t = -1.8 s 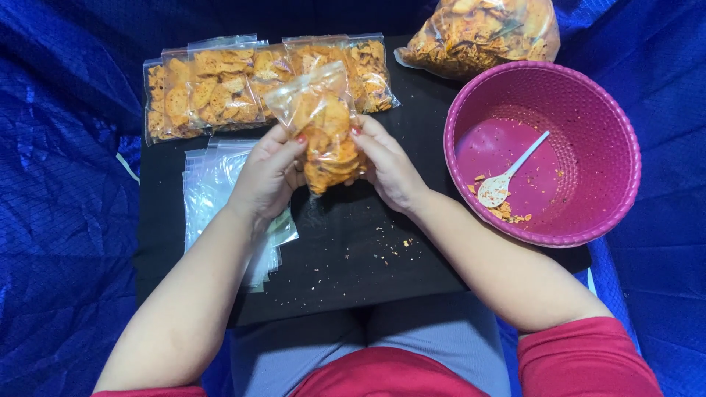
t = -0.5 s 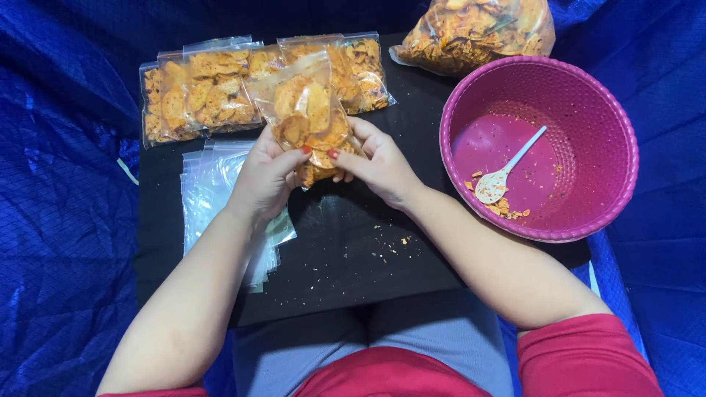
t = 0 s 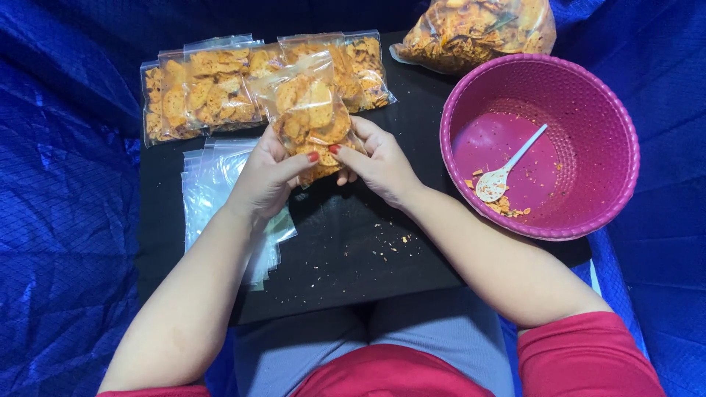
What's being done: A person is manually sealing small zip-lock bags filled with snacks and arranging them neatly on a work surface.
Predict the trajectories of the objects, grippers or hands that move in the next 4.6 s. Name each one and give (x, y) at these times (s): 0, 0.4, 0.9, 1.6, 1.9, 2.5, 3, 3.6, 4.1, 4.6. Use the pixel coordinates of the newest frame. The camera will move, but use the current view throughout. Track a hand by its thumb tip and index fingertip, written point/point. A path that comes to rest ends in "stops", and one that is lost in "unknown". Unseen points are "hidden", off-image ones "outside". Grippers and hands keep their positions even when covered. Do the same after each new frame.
small zip-lock bag of orange chips: (308, 119) (303, 117) (307, 119) (307, 121) (305, 125) (317, 137) (315, 150) stops
left hand: (312, 156)/(300, 120) (310, 149)/(294, 114) (314, 166)/(300, 118) (316, 153)/(301, 119) (302, 141)/(289, 121) (301, 136)/(302, 127) (304, 143)/(299, 131) (303, 138)/(291, 130) (301, 147)/(287, 131) (303, 146)/(289, 117)
right hand: (336, 149)/(331, 119) (333, 167)/(331, 106) (343, 151)/(335, 111) (328, 170)/(335, 107) (327, 165)/(326, 116) (331, 149)/(336, 116) (327, 164)/(327, 134) (326, 169)/(324, 139) (327, 168)/(325, 137) (331, 165)/(330, 131)

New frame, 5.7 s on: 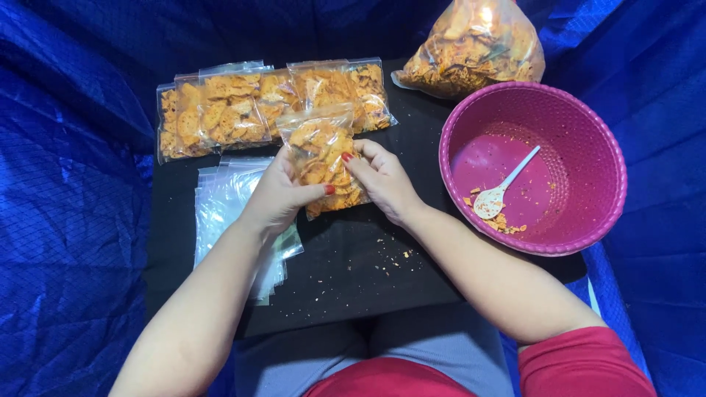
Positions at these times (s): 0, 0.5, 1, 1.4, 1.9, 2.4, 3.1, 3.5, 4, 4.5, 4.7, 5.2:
small zip-lock bag of orange chips: (325, 161) (314, 151) (318, 164) (319, 169) (322, 165) (329, 167) (333, 170) (332, 168) (330, 169) (327, 169) (327, 171) (324, 161)
left hand: (333, 195)/(315, 144) (322, 178)/(308, 137) (322, 184)/(309, 142) (316, 183)/(306, 144) (302, 157)/(310, 140) (314, 160)/(318, 151) (321, 174)/(321, 154) (312, 166)/(313, 157) (317, 170)/(315, 145) (325, 192)/(318, 144) (322, 189)/(319, 145) (321, 165)/(317, 145)
right hand: (350, 159)/(343, 152) (337, 178)/(335, 139) (336, 173)/(330, 145) (345, 161)/(341, 158) (353, 165)/(342, 148) (339, 192)/(348, 126) (330, 172)/(345, 128) (336, 164)/(340, 138) (332, 173)/(338, 140) (342, 160)/(341, 146) (342, 157)/(340, 143) (331, 171)/(329, 151)

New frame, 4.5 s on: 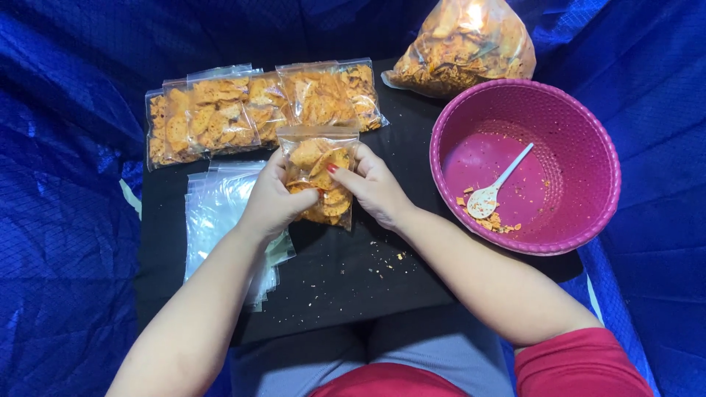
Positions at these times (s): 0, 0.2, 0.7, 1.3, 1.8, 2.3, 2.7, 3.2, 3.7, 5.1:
small zip-lock bag of orange chips: (319, 176) (319, 178) (315, 169) (314, 168) (317, 170) (320, 162) (321, 162) (328, 154) (333, 157) (327, 184)
left hand: (317, 199)/(309, 151) (314, 196)/(310, 152) (312, 173)/(308, 152) (290, 149)/(298, 154) (295, 158)/(300, 152) (323, 210)/(305, 147) (313, 199)/(300, 136) (308, 186)/(295, 138) (316, 181)/(305, 144) (323, 184)/(314, 153)
right hand: (334, 167)/(333, 152) (333, 164)/(331, 150) (323, 178)/(320, 158) (325, 178)/(322, 162) (334, 198)/(341, 130) (344, 168)/(342, 131) (349, 179)/(342, 142) (345, 175)/(340, 141) (342, 163)/(343, 145) (338, 158)/(332, 153)

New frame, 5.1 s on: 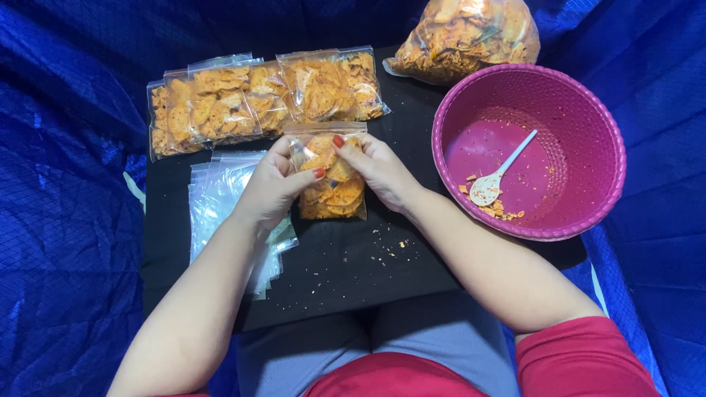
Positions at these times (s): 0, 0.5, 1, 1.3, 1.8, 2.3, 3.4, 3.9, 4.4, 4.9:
small zip-lock bag of orange chips: (329, 172) (330, 176) (322, 175) (317, 182) (317, 174) (290, 147) (337, 119) (306, 150) (338, 135) (327, 157)
left hand: (325, 172)/(316, 141) (314, 158)/(312, 156) (308, 159)/(308, 140) (307, 175)/(306, 147) (306, 163)/(308, 143) (292, 150)/(276, 126) (301, 148)/(290, 144) (317, 175)/(310, 138) (296, 149)/(299, 130) (254, 127)/(312, 147)
right hand: (340, 145)/(334, 141) (335, 150)/(328, 128) (326, 158)/(329, 131) (325, 163)/(327, 131) (326, 157)/(333, 125) (316, 173)/(321, 129) (350, 130)/(354, 125) (349, 138)/(353, 112) (379, 112)/(396, 87) (352, 159)/(389, 80)

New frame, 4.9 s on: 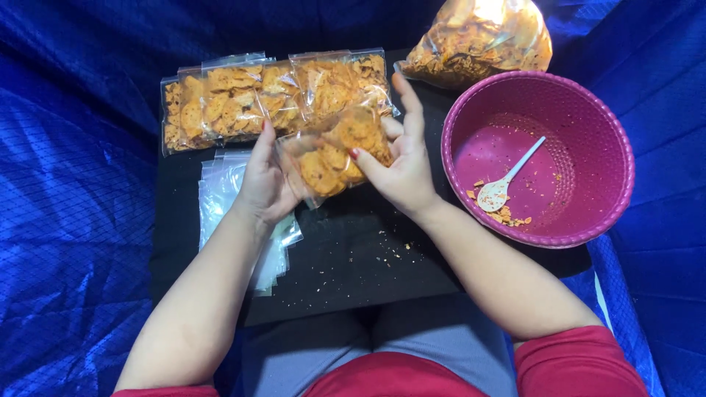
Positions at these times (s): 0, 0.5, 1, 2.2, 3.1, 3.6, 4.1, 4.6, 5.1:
small zip-lock bag of orange chips: (336, 154) (339, 170) (309, 130) (347, 184) (326, 153) (326, 147) (329, 164) (334, 152) (312, 108)
left hand: (265, 122)/(321, 144) (318, 181)/(330, 172) (329, 184)/(325, 144) (320, 187)/(345, 179) (284, 144)/(297, 126) (308, 166)/(317, 149) (321, 168)/(325, 151) (327, 163)/(322, 144) (295, 130)/(290, 107)
right hand: (361, 157)/(401, 79) (359, 140)/(387, 82) (345, 155)/(342, 136) (352, 152)/(366, 117) (344, 162)/(361, 101) (347, 158)/(360, 120) (339, 166)/(340, 161) (350, 148)/(347, 146) (334, 174)/(345, 119)

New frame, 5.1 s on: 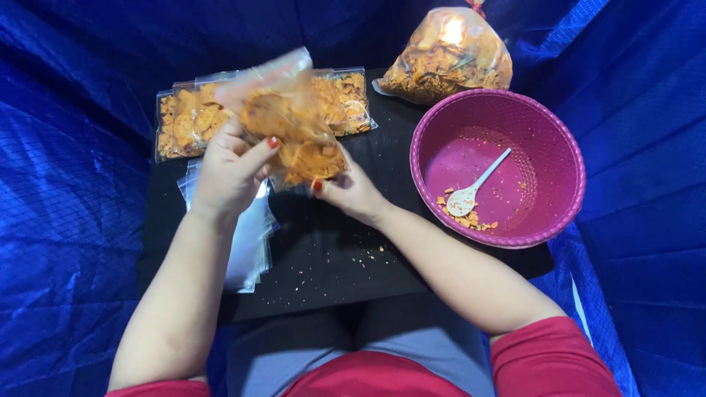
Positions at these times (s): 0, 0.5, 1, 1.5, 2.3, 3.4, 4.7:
small zip-lock bag of orange chips: (287, 124) (254, 62) (307, 100) (299, 93) stops
left hand: (269, 144)/(265, 122) (232, 66)/(234, 47) (278, 92)/(264, 48) (318, 125)/(328, 118) (313, 141)/(316, 99) (318, 146)/(313, 104) (355, 235)/(367, 227)
right hand: (307, 185)/(319, 134) (298, 258)/(282, 228) (295, 258)/(278, 230) (290, 260)/(283, 232) (292, 258)/(280, 230) (320, 166)/(318, 141) (350, 128)/(310, 128)

